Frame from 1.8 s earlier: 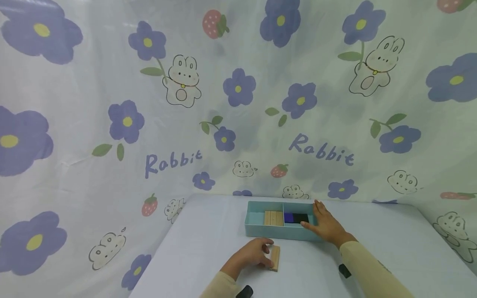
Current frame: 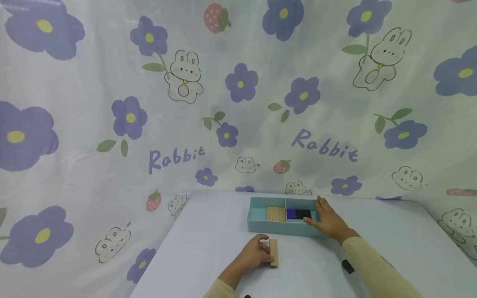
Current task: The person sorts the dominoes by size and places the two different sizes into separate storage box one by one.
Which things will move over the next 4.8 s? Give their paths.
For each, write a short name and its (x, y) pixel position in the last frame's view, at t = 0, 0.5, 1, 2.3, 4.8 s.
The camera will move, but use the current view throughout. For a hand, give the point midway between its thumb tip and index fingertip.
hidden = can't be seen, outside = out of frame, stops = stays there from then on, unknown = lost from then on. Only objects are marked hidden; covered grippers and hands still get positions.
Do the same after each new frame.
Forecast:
large plain wooden domino: (274, 252) (265, 245) (258, 228) (264, 206) hidden
left hand: (264, 251) (255, 246) (249, 228) (254, 206) unknown

